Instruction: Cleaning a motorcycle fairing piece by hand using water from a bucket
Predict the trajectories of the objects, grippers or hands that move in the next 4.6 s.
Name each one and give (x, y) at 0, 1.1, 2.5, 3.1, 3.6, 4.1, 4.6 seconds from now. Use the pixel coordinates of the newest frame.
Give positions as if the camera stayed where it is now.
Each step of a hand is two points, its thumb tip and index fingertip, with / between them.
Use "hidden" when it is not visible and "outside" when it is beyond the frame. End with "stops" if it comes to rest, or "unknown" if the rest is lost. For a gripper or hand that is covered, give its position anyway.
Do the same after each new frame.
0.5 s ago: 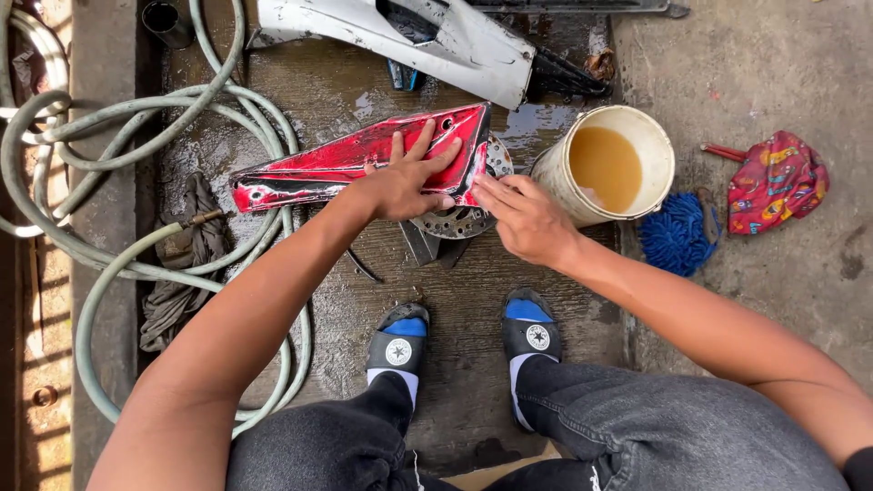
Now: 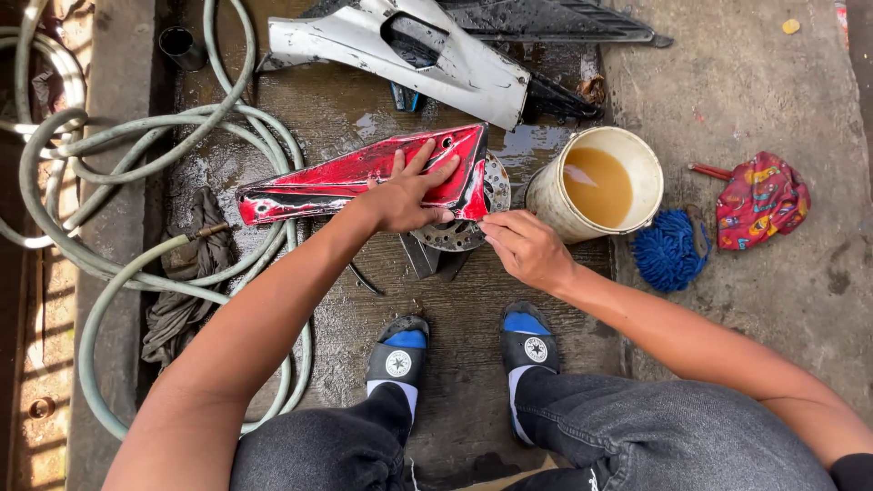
right hand: (488, 236)/(480, 222) (493, 227)/(478, 221) (485, 214)/(472, 219) (487, 200)/(475, 208) (503, 216)/(491, 224) (505, 212)/(489, 219) (493, 209)/(476, 216)

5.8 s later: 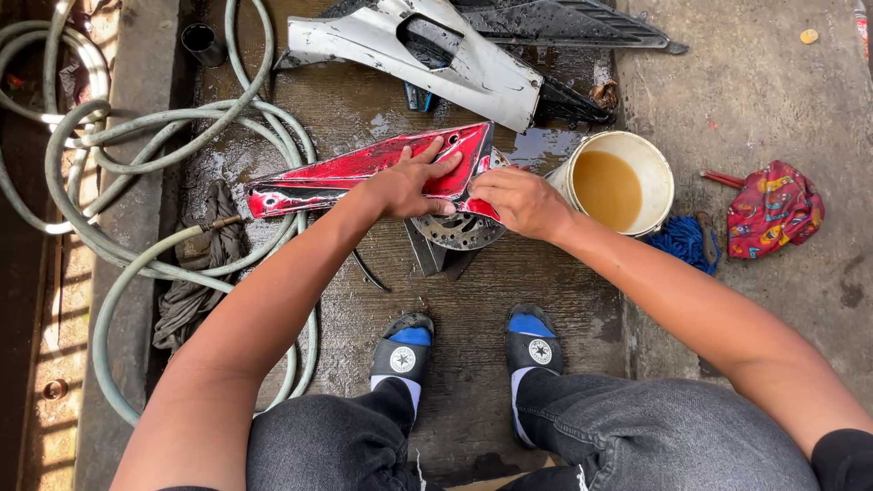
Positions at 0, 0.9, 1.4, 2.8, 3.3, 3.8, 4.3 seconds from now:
right hand: (492, 189)/(473, 195) (499, 195)/(477, 205) (502, 193)/(478, 198) (500, 204)/(483, 209) (500, 206)/(478, 211) (503, 209)/(490, 215) (510, 214)/(498, 218)

